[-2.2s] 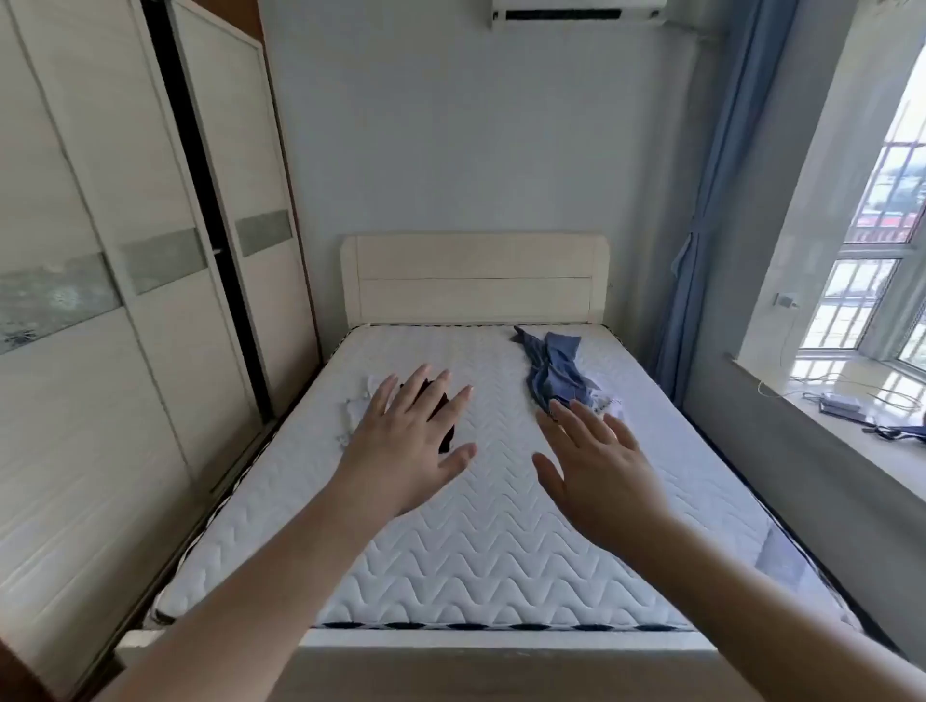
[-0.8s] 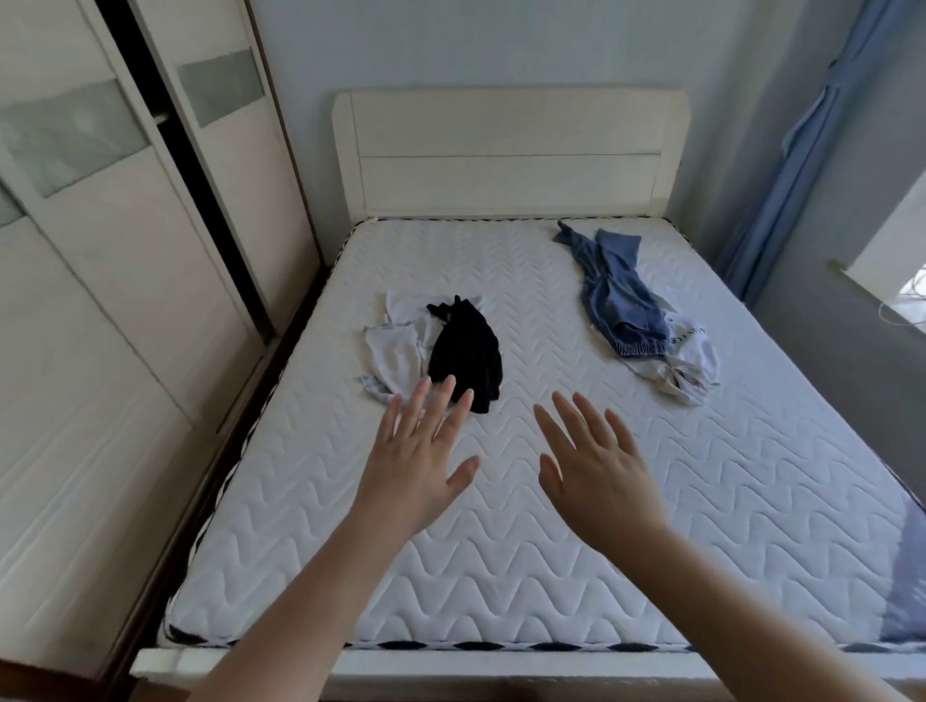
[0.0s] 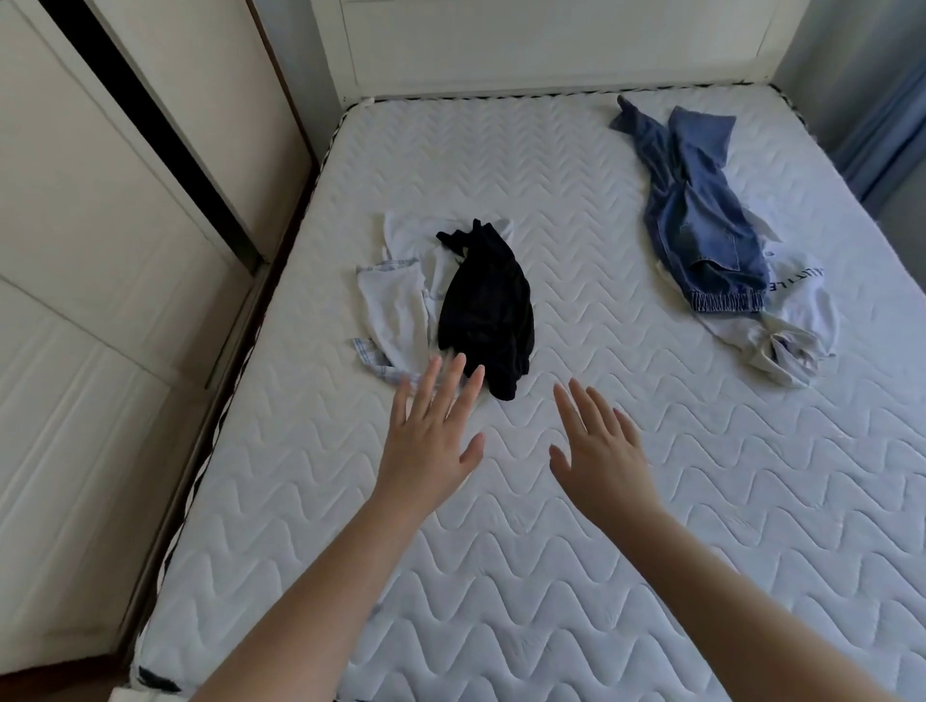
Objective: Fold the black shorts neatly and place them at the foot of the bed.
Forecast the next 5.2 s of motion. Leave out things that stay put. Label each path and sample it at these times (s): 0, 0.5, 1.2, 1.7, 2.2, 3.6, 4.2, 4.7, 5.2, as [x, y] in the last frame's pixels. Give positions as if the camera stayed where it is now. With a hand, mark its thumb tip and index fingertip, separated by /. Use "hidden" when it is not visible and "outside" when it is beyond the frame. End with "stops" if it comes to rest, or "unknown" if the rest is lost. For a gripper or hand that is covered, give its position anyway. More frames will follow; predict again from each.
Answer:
black drawstring shorts: [486, 308] [486, 308] [483, 314] [474, 338] [524, 463] [512, 466] [508, 441] [504, 406] [513, 420]
left hand: [480, 431]/[473, 368] [471, 407]/[469, 365] [465, 411]/[461, 376] [501, 423]/[486, 380] [500, 447]/[497, 432] [421, 408]/[422, 416] [412, 364]/[428, 361] [365, 287]/[345, 295] [363, 318]/[362, 329]
right hand: [551, 438]/[563, 378] [507, 402]/[514, 361] [510, 393]/[506, 382] [514, 409]/[509, 394] [565, 457]/[554, 413] [684, 425]/[653, 393] [661, 440]/[650, 424] [710, 348]/[676, 330] [720, 375]/[665, 359]

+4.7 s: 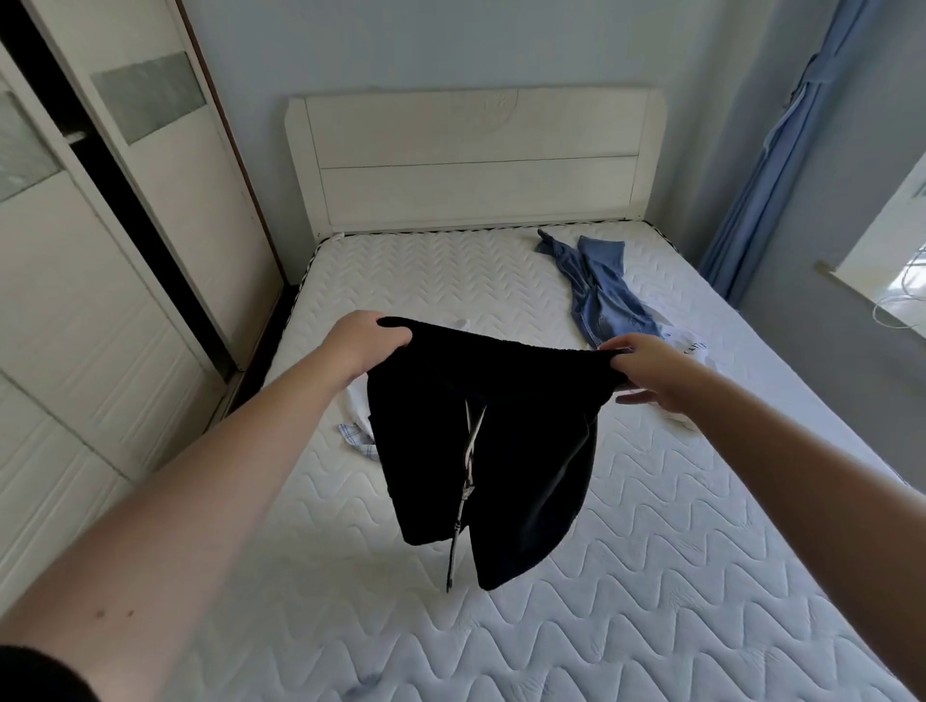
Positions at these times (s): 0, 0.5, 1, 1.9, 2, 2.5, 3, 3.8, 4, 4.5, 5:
black drawstring shorts: [489, 434] [496, 443] [489, 453] [524, 458] [539, 466] [650, 508] [684, 502] [689, 468] [685, 464] [681, 494] [690, 479]
left hand: [406, 340]/[393, 346] [397, 364]/[399, 370] [418, 345]/[419, 355] [439, 363]/[449, 351] [449, 357]/[451, 354] [561, 344]/[563, 374] [559, 383]/[581, 404] [680, 366]/[673, 370] [675, 359]/[693, 366] [653, 387]/[654, 381] [637, 437]/[663, 383]
right hand: [611, 366]/[591, 359] [619, 380]/[587, 372] [628, 404]/[610, 393] [672, 386]/[649, 400] [696, 379]/[664, 402] [777, 412]/[760, 411] [801, 377]/[763, 403] [728, 374]/[669, 361] [729, 378]/[665, 364] [727, 381]/[711, 361] [692, 403]/[696, 383]

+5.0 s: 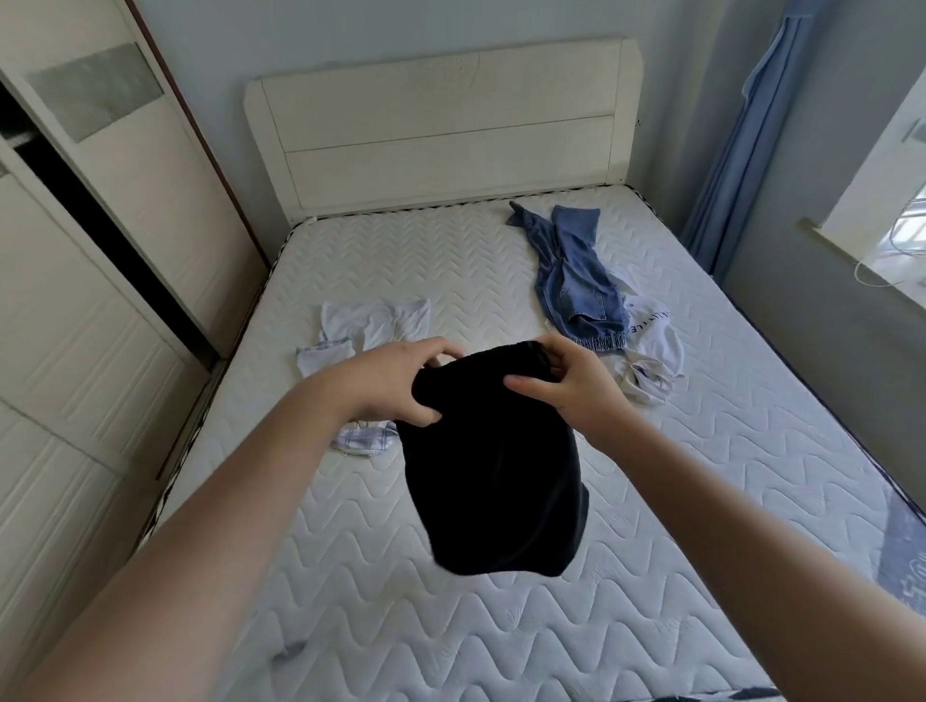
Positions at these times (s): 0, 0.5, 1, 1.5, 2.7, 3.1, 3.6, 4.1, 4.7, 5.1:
black drawstring shorts: [495, 460] [538, 451] [543, 464] [513, 496] [480, 619] [468, 615] [476, 618] [462, 619] [462, 619] [471, 615]
left hand: [441, 420]/[471, 364] [539, 382]/[531, 358] [541, 375]/[542, 346] [415, 461]/[415, 439] [369, 618]/[359, 598] [349, 596]/[339, 587] [341, 588]/[325, 590] [411, 550]/[408, 531] [495, 542]/[512, 527] [512, 520]/[516, 514]
right hand: [504, 383]/[517, 362] [628, 406]/[609, 410] [614, 478]/[599, 490] [644, 499]/[641, 473] [555, 534]/[548, 536] [497, 500]/[486, 502] [474, 495]/[468, 489] [492, 544]/[501, 507] [538, 568]/[548, 537] [552, 532]/[547, 526]

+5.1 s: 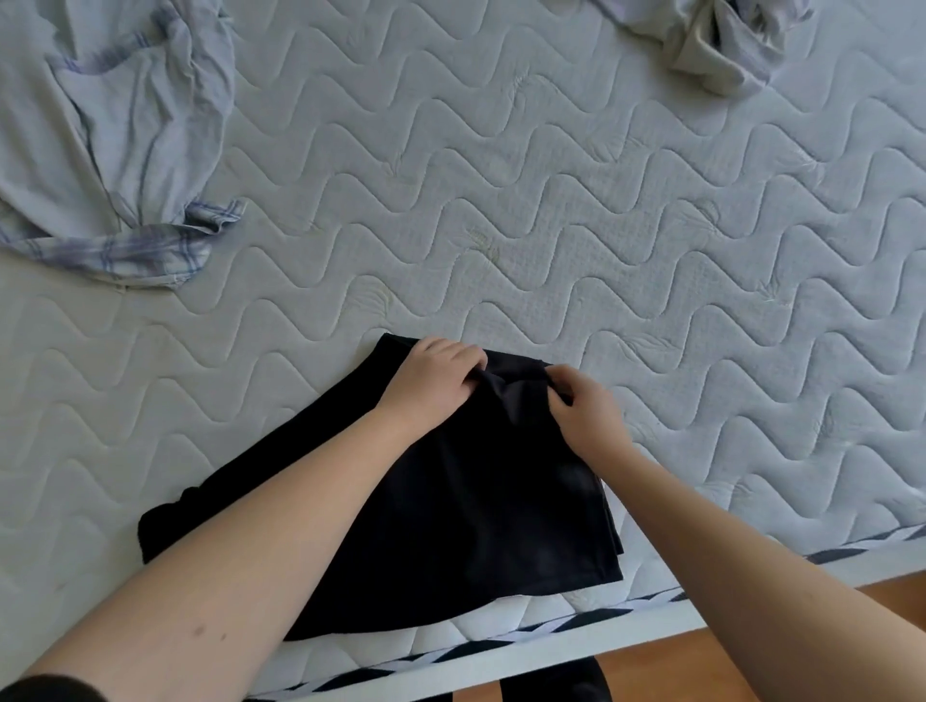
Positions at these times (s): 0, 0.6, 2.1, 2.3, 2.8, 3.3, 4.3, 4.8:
left hand: [469, 379]/[476, 366] [478, 334]/[478, 317] [452, 318]/[445, 326] [448, 308]/[445, 316] [473, 357]/[468, 337] [487, 337]/[491, 324] [490, 307]/[487, 315] [490, 312]/[493, 309]
right hand: [543, 389]/[532, 378] [523, 335]/[529, 319] [532, 312]/[540, 316] [534, 309]/[539, 313] [532, 337]/[554, 328] [560, 334]/[558, 314] [524, 325]/[517, 324] [536, 312]/[531, 315]

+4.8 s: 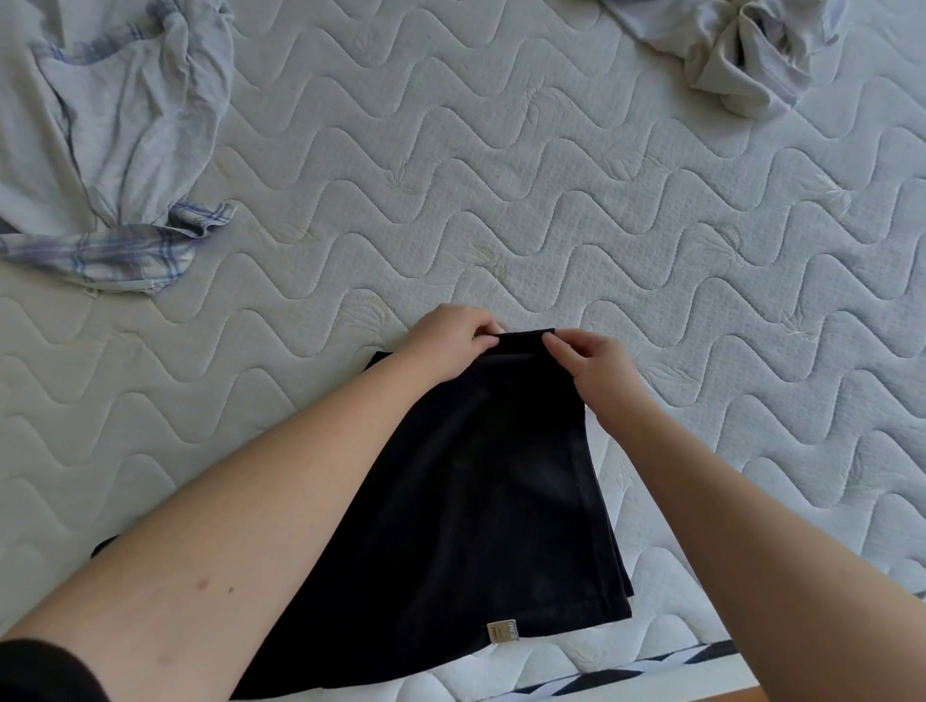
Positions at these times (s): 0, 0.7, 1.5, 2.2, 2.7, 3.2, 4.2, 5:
black drawstring shorts: [405, 521] [397, 525] [390, 520] [367, 560] [364, 555] [361, 559] [353, 571] [353, 571]
left hand: [494, 334]/[497, 331] [466, 356]/[444, 348] [392, 349]/[370, 341] [387, 461]/[390, 449] [386, 558]/[396, 543] [432, 545]/[415, 523] [394, 492]/[390, 463] [334, 552]/[315, 493]
right hand: [544, 336]/[539, 338] [542, 342]/[539, 336] [530, 335]/[537, 329] [571, 419]/[559, 408] [586, 497]/[580, 492] [562, 472]/[570, 475] [505, 472]/[503, 432] [525, 444]/[541, 392]

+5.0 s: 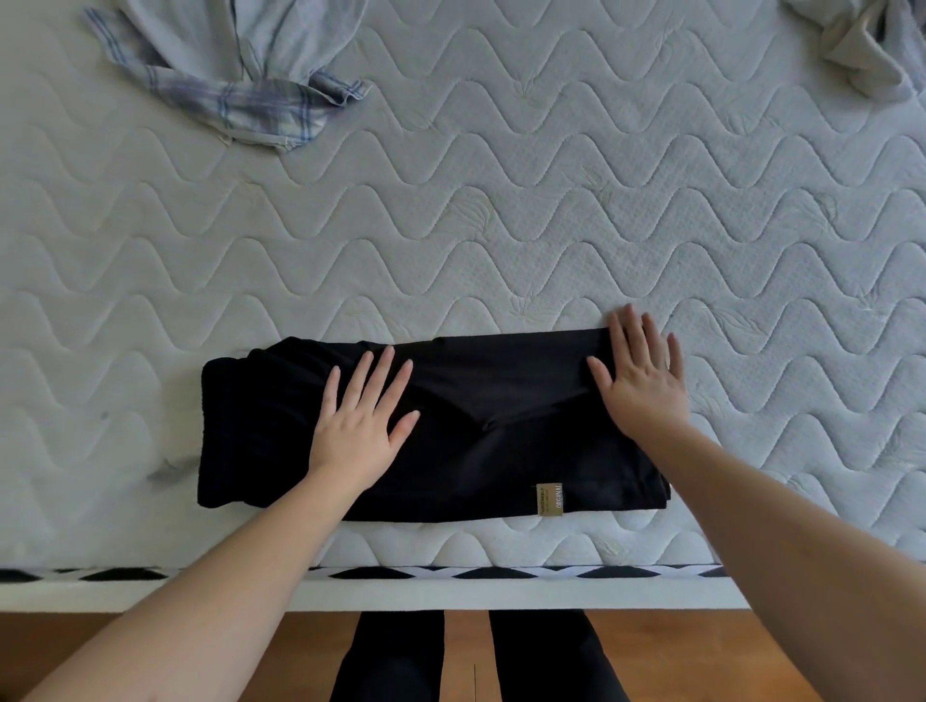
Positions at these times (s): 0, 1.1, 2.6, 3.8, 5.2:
black drawstring shorts: [431, 427] [437, 425] [300, 459] [306, 443] [347, 288]
left hand: [411, 413]/[399, 362] [462, 417]/[471, 368] [249, 368]/[314, 362] [229, 373]/[217, 374] [242, 340]/[258, 297]
right hand: [597, 357]/[620, 316] [620, 369]/[630, 390] [291, 402]/[284, 384] [372, 385]/[380, 357] [494, 336]/[478, 302]

